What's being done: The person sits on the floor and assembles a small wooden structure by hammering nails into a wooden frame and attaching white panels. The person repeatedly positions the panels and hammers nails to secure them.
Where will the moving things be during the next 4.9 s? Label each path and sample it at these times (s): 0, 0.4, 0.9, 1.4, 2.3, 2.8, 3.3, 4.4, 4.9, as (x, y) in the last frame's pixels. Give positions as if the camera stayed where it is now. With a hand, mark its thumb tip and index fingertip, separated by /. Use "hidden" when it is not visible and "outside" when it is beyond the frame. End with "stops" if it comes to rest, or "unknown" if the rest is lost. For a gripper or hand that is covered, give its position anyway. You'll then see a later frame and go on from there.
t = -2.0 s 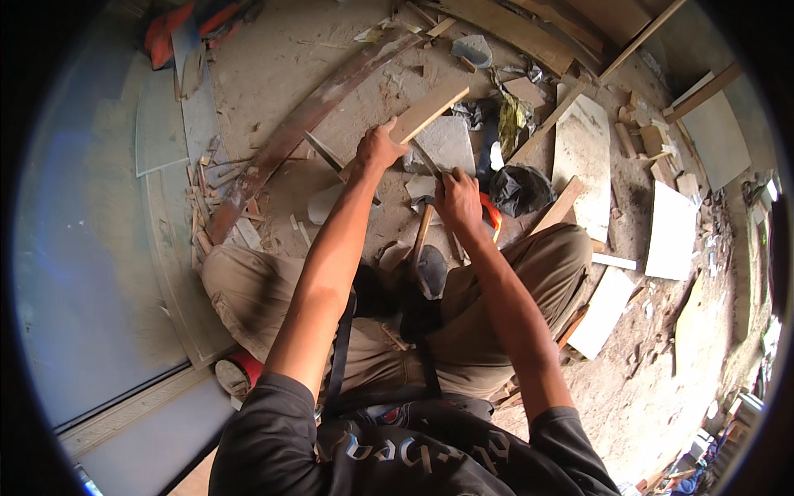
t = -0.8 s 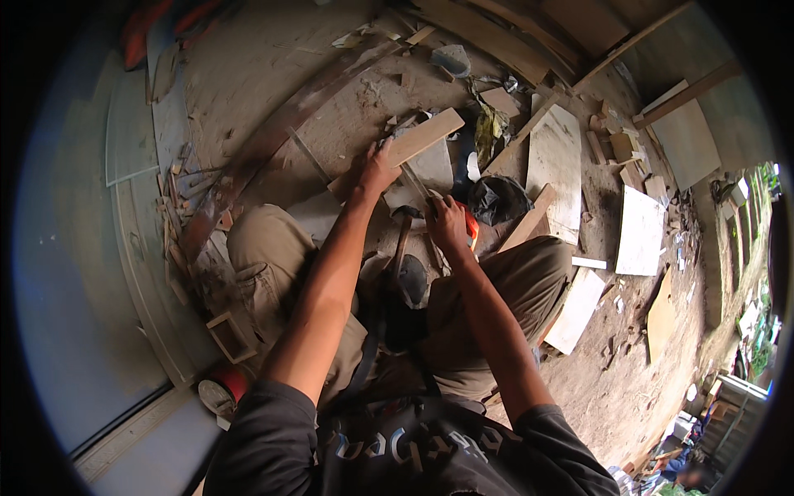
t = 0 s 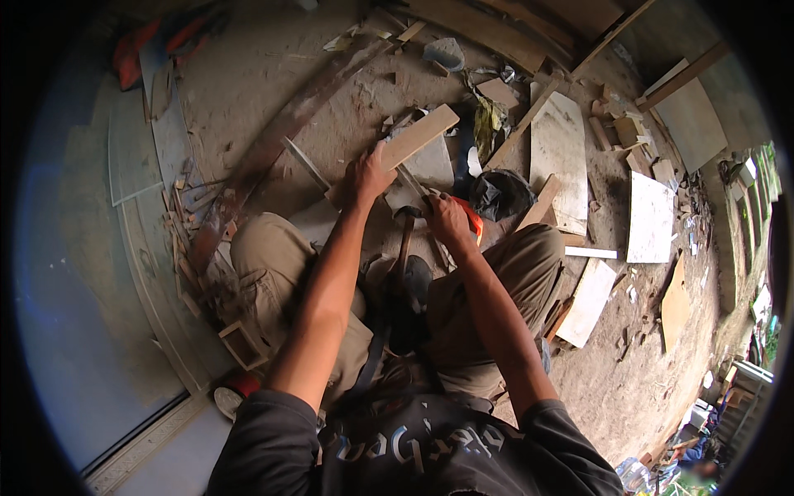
left hand: (392, 170)/(384, 142) (394, 170)/(383, 141) (397, 171)/(386, 141) (376, 154)/(374, 141) (389, 152)/(387, 144) stops
right hand: (425, 211)/(431, 201) (429, 206)/(432, 201) (445, 176)/(443, 172) (408, 143)/(406, 138) (399, 148)/(395, 149) (399, 149)/(395, 147) (398, 253)/(413, 252) (426, 206)/(430, 183) (430, 203)/(429, 186)

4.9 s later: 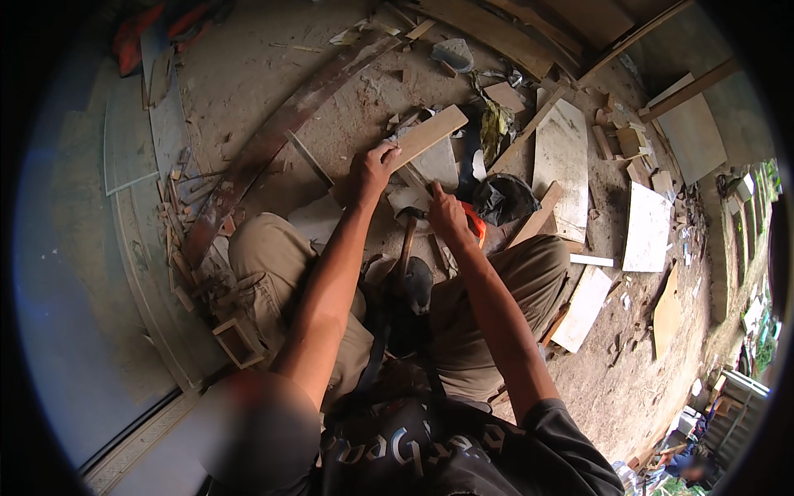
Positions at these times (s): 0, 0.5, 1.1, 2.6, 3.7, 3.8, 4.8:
right hand: (434, 204)/(433, 187) (432, 198)/(439, 183) (390, 262)/(409, 258) (444, 215)/(442, 205) (400, 249)/(417, 241) (399, 252)/(417, 247) (403, 265)/(413, 274)

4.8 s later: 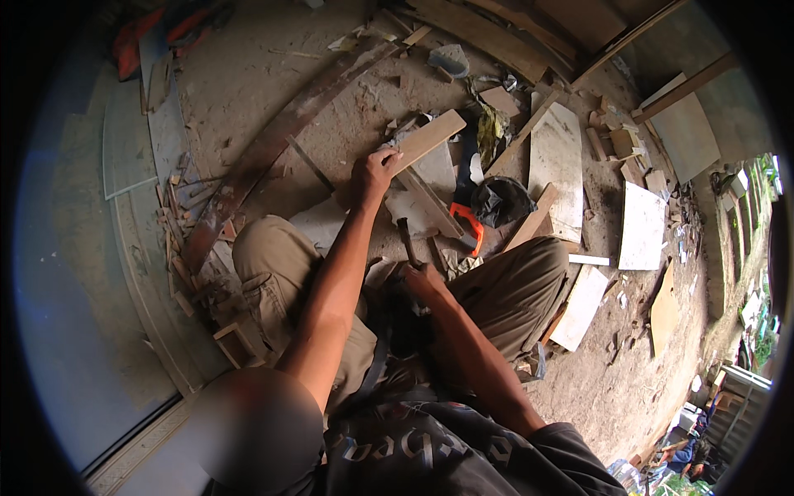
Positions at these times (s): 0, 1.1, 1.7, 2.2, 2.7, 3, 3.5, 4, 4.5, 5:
claw hammer with wooden handle: (408, 244) (424, 173) (436, 163) (430, 167) (433, 172) (430, 170) (430, 162) (437, 155) (425, 169) (432, 156)
right hand: (405, 267)/(415, 276) (431, 217)/(442, 220) (436, 211)/(445, 212) (432, 217)/(442, 217) (436, 220)/(445, 220) (435, 219)/(446, 220) (434, 209)/(446, 211) stops

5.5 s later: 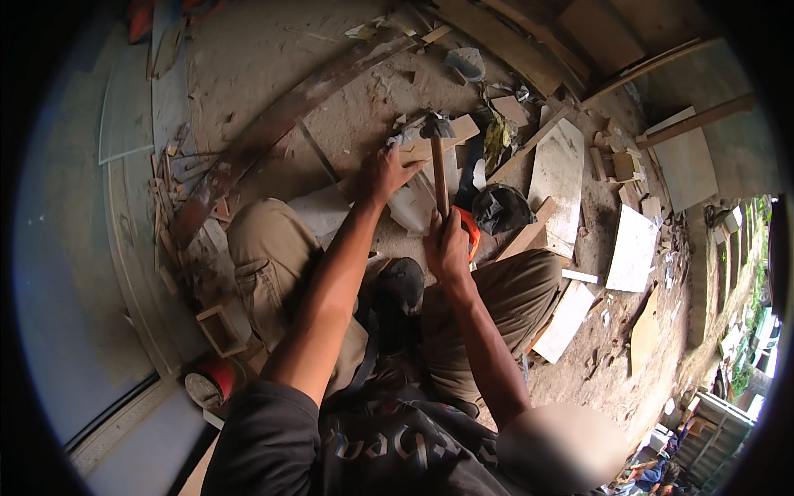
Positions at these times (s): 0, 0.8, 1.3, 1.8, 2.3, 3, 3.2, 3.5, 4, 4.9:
wooden plank frame with small white end panel: (419, 150) (428, 149) (424, 153) (422, 155) (422, 158) (391, 123) (347, 106) (178, 174) (207, 169) (244, 142)
large white wooden panel: (427, 196) (427, 196) (427, 196) (427, 196) (427, 196) (445, 208) (421, 237) (271, 342) outside outside
claw hammer with wooden handle: (439, 167) (457, 169) (439, 180) (438, 184) (438, 186) (508, 226) (516, 216) (492, 218) (408, 242) (447, 240)
left hand: (428, 167)/(398, 149) (434, 174)/(403, 147) (430, 178)/(398, 150) (432, 181)/(402, 144) (434, 183)/(407, 149) (388, 154)/(374, 134) (329, 145)/(327, 132) (171, 200)/(217, 163) (191, 212)/(238, 172) (228, 185)/(277, 172)
right hand: (436, 218)/(446, 218) (446, 216)/(451, 217) (443, 221)/(453, 223) (442, 223)/(448, 225) (443, 224)/(448, 229) (480, 248)/(476, 257) (485, 238)/(478, 248) (467, 241)/(459, 249) (395, 287)/(383, 276) (422, 270)/(400, 256)

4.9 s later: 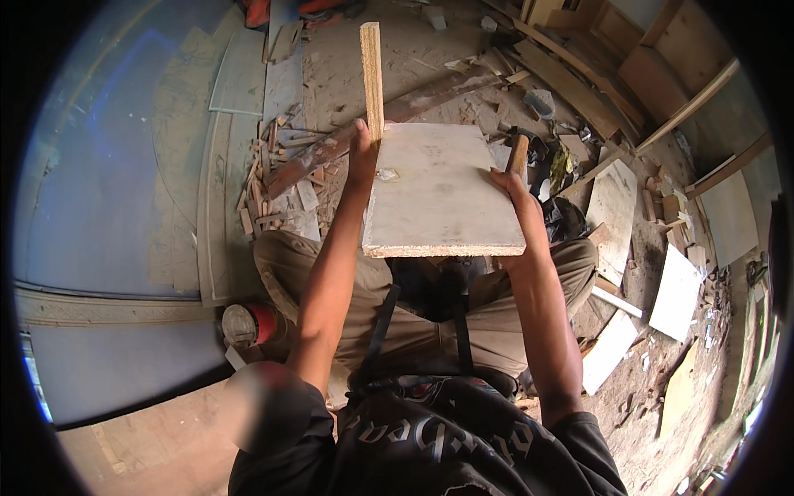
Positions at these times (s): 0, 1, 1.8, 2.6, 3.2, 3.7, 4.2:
wooden plank frame with small white end panel: (373, 99) (406, 100) (475, 96) (500, 123) (496, 146) (478, 148) (482, 148)
large white wooden panel: (442, 190) (487, 162) (549, 153) (539, 157) (515, 166) (496, 152) (496, 152)
claw hammer with wooden handle: (517, 159) (504, 175) (530, 202) (563, 226) (556, 193) (491, 156) (505, 156)
left hand: (354, 123)/(390, 131) (409, 146)/(395, 121) (467, 132)/(444, 100) (483, 144)/(481, 119) (477, 159)/(479, 139) (466, 159)/(468, 146) (473, 156)/(471, 147)
right hand: (500, 172)/(483, 176) (505, 178)/(492, 178) (523, 199)/(505, 205) (550, 223)/(543, 226) (534, 212)/(535, 219) (500, 177)/(499, 195) (509, 172)/(510, 193)

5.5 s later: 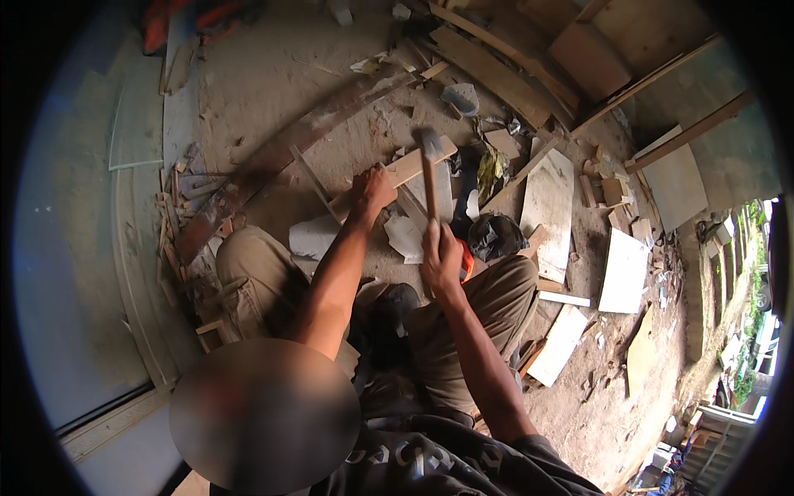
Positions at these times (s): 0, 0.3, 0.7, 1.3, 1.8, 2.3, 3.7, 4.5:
wooden plank frame with small white end panel: (403, 170) (353, 142) (256, 118) (253, 140) (257, 122) (252, 118) (239, 128) (381, 119)
large white wooden panel: (416, 213) (397, 216) (320, 271) (254, 249) (270, 233) (245, 348) (246, 379) (444, 227)
claw hammer with wooden handle: (431, 181) (528, 239) (496, 215) (451, 204) (443, 244) (422, 288) stops
left hand: (385, 188)/(378, 173) (342, 187)/(334, 165) (288, 180)/(289, 159) (242, 180)/(271, 170) (230, 172)/(244, 161) (232, 202)/(246, 190) (229, 222)/(243, 217) (370, 163)/(356, 148)
right hand: (433, 227)/(432, 239) (487, 263)/(481, 274) (472, 239)/(451, 255) (444, 223)/(407, 238) (435, 251)/(448, 246) (346, 258)/(312, 232) (345, 267)/(313, 249) (419, 226)/(428, 203)

